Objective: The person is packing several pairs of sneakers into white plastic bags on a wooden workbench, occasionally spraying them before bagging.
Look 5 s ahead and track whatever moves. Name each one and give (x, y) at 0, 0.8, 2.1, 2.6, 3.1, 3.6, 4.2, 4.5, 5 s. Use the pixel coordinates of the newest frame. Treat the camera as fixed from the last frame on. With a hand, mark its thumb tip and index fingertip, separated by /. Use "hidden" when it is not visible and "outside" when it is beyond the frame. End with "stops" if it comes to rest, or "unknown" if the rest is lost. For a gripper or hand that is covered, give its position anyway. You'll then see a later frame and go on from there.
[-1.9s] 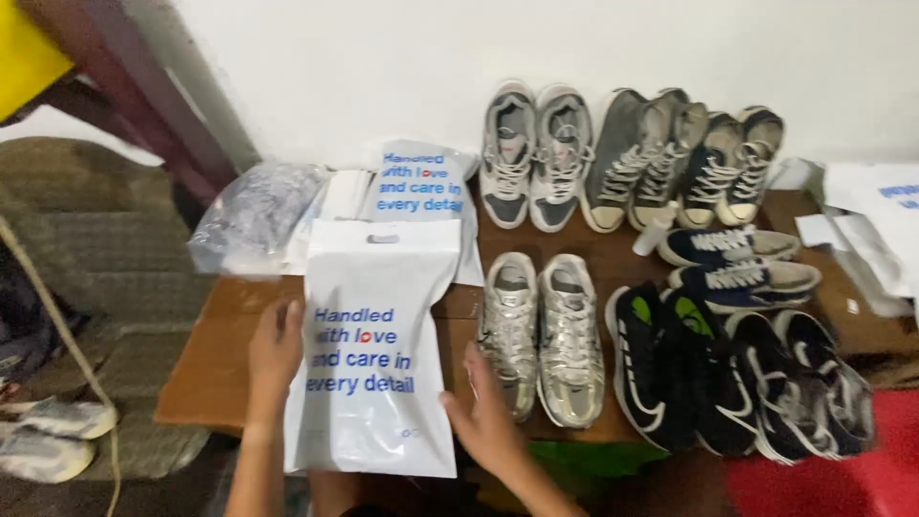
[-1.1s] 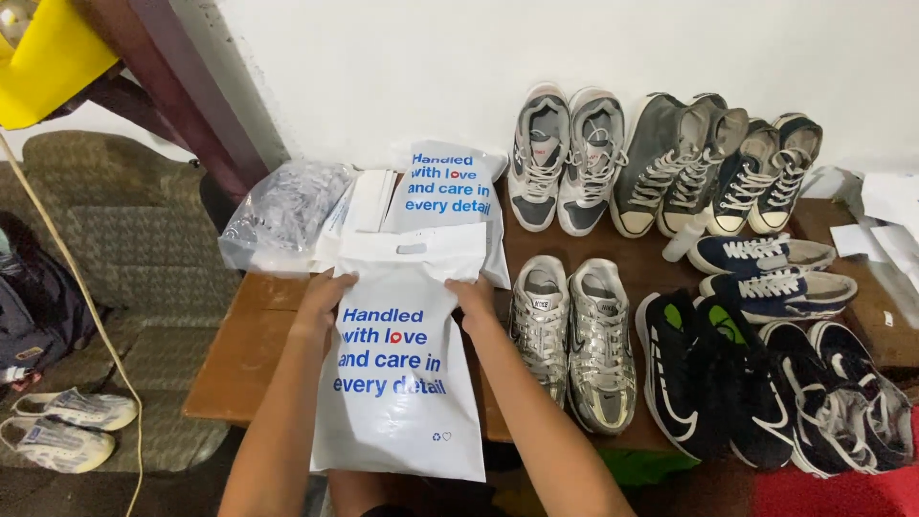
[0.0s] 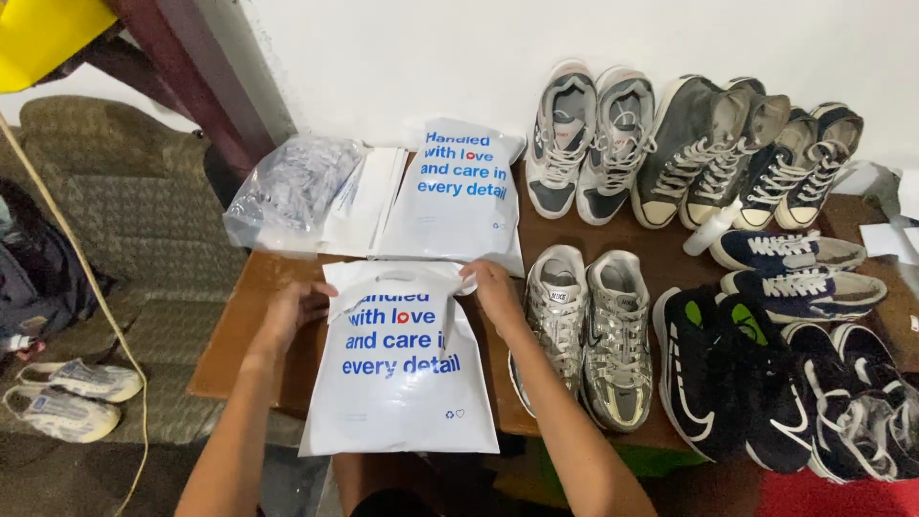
filled white printed plastic bag: (399, 356) (297, 364) (272, 332) stops
pair of silver Nike sneakers: (589, 336) (589, 336) (589, 336) (583, 337) (571, 342) (447, 348) (400, 340) (411, 352) (408, 347)
pair of black Nike sneakers with green insoles: (729, 376) (729, 376) (729, 376) (729, 376) (729, 376) (729, 376) (729, 376) (729, 376) (708, 375)
left hand: (311, 288)/(338, 291) (243, 309)/(242, 306) (491, 324)/(484, 292) (578, 318)/(566, 292) (552, 309)/(549, 291) (425, 320)/(424, 301) (391, 317)/(368, 287) (434, 300)/(416, 280) (663, 392)/(645, 350)
right hand: (481, 266)/(460, 270) (337, 333)/(335, 307) (628, 326)/(664, 303) (599, 342)/(653, 313) (588, 351)/(643, 314) (463, 357)/(514, 311) (473, 363)/(515, 317) (775, 375)/(820, 358) (724, 363)/(751, 337)

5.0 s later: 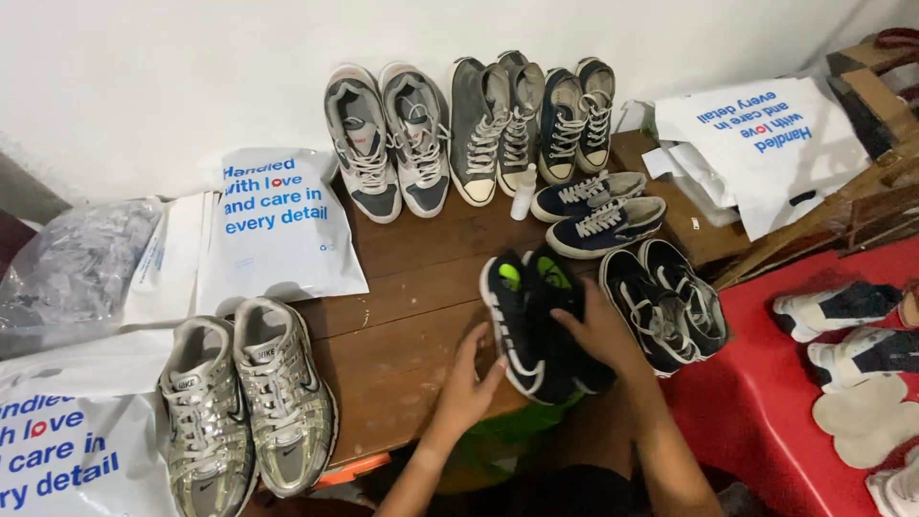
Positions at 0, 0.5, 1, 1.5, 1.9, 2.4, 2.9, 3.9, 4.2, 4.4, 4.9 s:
pair of black Nike sneakers with green insoles: (546, 325) (441, 341) (443, 337) (448, 336) stops
small white spray bottle: (524, 194) (524, 194) (524, 194) (524, 194) (521, 194) (523, 252) (496, 269) (528, 240) (541, 190) (530, 187) (528, 200)
left hand: (503, 358)/(485, 323) (427, 378)/(396, 335) (433, 377)/(397, 339) (419, 371)/(388, 340) (418, 371)/(395, 340) (429, 375)/(403, 337) (433, 380)/(407, 341) (420, 379)/(404, 344) stops
right hand: (554, 310)/(573, 278) (452, 330)/(487, 294) (465, 328)/(496, 286) (507, 293)/(528, 257) (506, 187)/(541, 163) (520, 233)/(517, 201) (482, 290)/(471, 243) (514, 256)/(526, 216) (527, 175)/(543, 166) (517, 176)/(552, 151) (523, 190)/(553, 168)

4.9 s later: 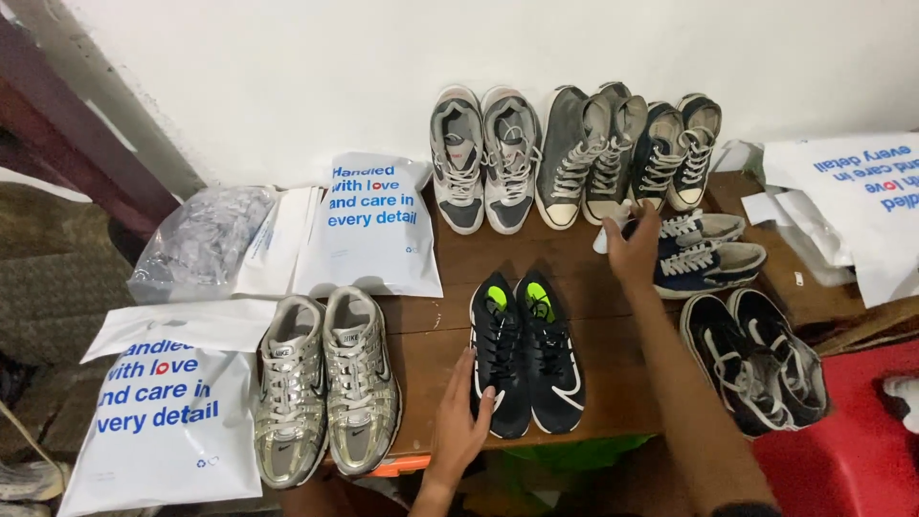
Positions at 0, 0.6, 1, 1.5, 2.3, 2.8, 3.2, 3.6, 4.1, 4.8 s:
pair of black Nike sneakers with green insoles: (526, 355) (534, 360) (555, 359) (558, 344) stops
stack of folded white plastic bags: (279, 241) (279, 241) (279, 241) (279, 241) (279, 241) (280, 233) (278, 231) (243, 225) stops
left hand: (489, 388)/(473, 351) (490, 323)/(502, 313) (554, 295)/(563, 305) (431, 261)/(441, 250) (290, 303)/(291, 252) (301, 297)/(290, 267) (267, 271)/(261, 266) (203, 264)/(200, 249) (219, 271)/(228, 258) (210, 267)/(216, 250)
right hand: (608, 219)/(643, 200) (597, 357)/(592, 344) (572, 413)/(596, 393) (535, 406)/(529, 397) (444, 361)/(438, 354) (351, 271)/(342, 261) (327, 264)/(313, 254) (292, 273)/(293, 266) (291, 268)/(303, 269) (289, 275)/(294, 268)

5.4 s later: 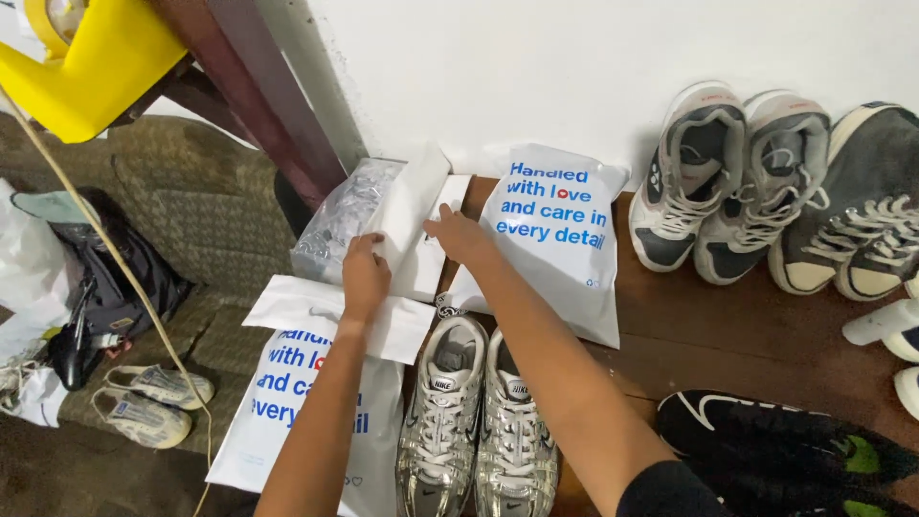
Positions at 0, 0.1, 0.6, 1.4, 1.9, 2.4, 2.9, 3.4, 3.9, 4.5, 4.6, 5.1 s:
stack of folded white plastic bags: (411, 213) (410, 212) (416, 213) (429, 205) (440, 199) (428, 190) (427, 194) (426, 198) (439, 235) (458, 241) stops
white printed plastic bag: hidden hidden (436, 242) (446, 216) (453, 207) (453, 203) (454, 201) (475, 207) (568, 181) (823, 249) outside outside
left hand: (374, 256)/(380, 237) (374, 256)/(380, 237) (386, 257)/(386, 234) (415, 244)/(404, 213) (450, 230)/(420, 202) (425, 255)/(432, 229) (418, 250)/(430, 237) (416, 250)/(425, 240) (443, 248)/(464, 231) (489, 242)/(497, 229) (554, 258)/(550, 238) (691, 345)/(692, 334)
right hand: (457, 247)/(432, 236) (441, 243)/(434, 219) (432, 217)/(432, 214) (435, 232)/(429, 230) (434, 236)/(426, 225) (432, 235)/(430, 223) (441, 231)/(437, 223) (491, 205)/(481, 196) (653, 187)/(612, 171) outside/(875, 159) outside outside

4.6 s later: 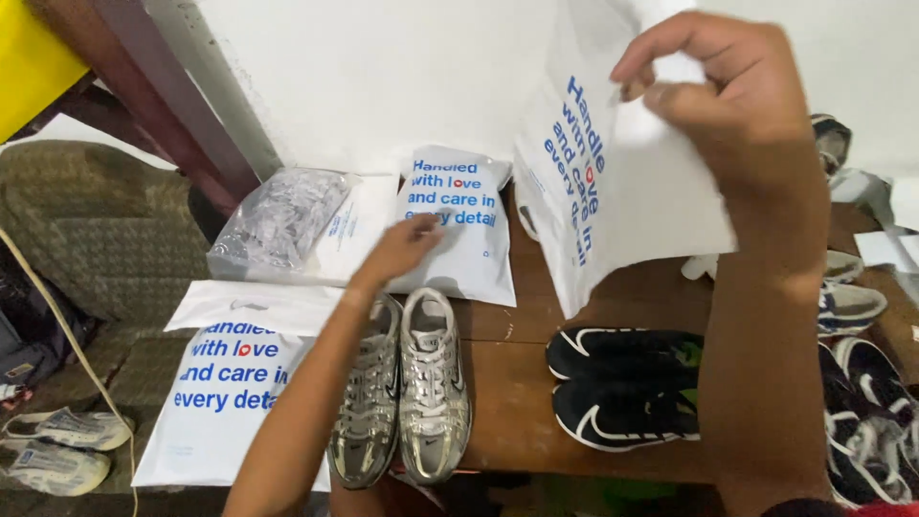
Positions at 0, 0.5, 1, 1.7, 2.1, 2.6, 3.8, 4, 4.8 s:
pair of black Nike sneakers with green insoles: (646, 388) (646, 388) (646, 388) (646, 388) (646, 388) (646, 388) (718, 402) (736, 401) (657, 396)
white printed plastic bag: (610, 165) (768, 271) (504, 314) (436, 347) (431, 342) (441, 342) (448, 343) (465, 342) (507, 341)
left hand: (443, 230)/(443, 218) (559, 288)/(563, 282) (361, 262)/(350, 248) (567, 344)/(546, 323) (546, 326)/(543, 314) (530, 326)/(525, 307) (553, 334)/(553, 327) (585, 343)/(587, 336) (646, 380)/(654, 359)
right hand: (659, 97)/(611, 78) outside (686, 337)/(690, 284) (556, 362)/(579, 337) (565, 365)/(585, 353) (577, 396)/(564, 370) (755, 398)/(751, 381) (780, 405)/(788, 392) (660, 392)/(663, 380)

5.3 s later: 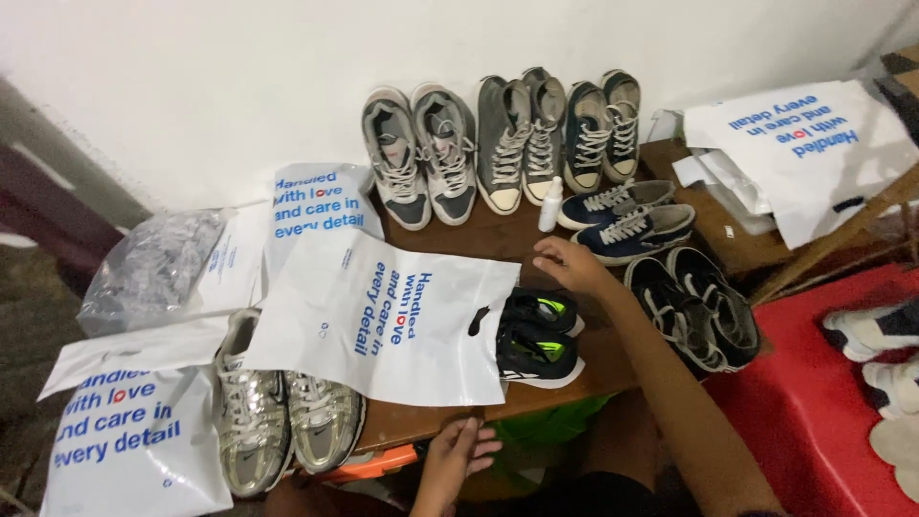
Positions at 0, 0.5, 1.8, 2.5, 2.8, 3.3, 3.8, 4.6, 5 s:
pair of black Nike sneakers with green insoles: (528, 337) (528, 337) (517, 365) (492, 368) (490, 374) (482, 364) (491, 357) (463, 315) (455, 267)
white printed plastic bag: (385, 319) (406, 298) (461, 295) (431, 296) (431, 299) (437, 308) (438, 308) (445, 286) (448, 281)
left hand: (472, 418)/(484, 422) (462, 382)/(467, 396) (460, 381)/(460, 375) (437, 394)/(443, 386) (443, 403)/(450, 394) (424, 406)/(429, 398) (425, 408)/(414, 376) (388, 345)/(392, 340) (365, 287)/(364, 293)
right hand: (535, 261)/(534, 251) (528, 280)/(534, 292) (536, 420)/(536, 386) (497, 408)/(497, 381) (489, 395)/(488, 372) (485, 381)/(478, 343) (540, 327)/(524, 306) (539, 315)/(530, 293) (536, 249)/(536, 250)

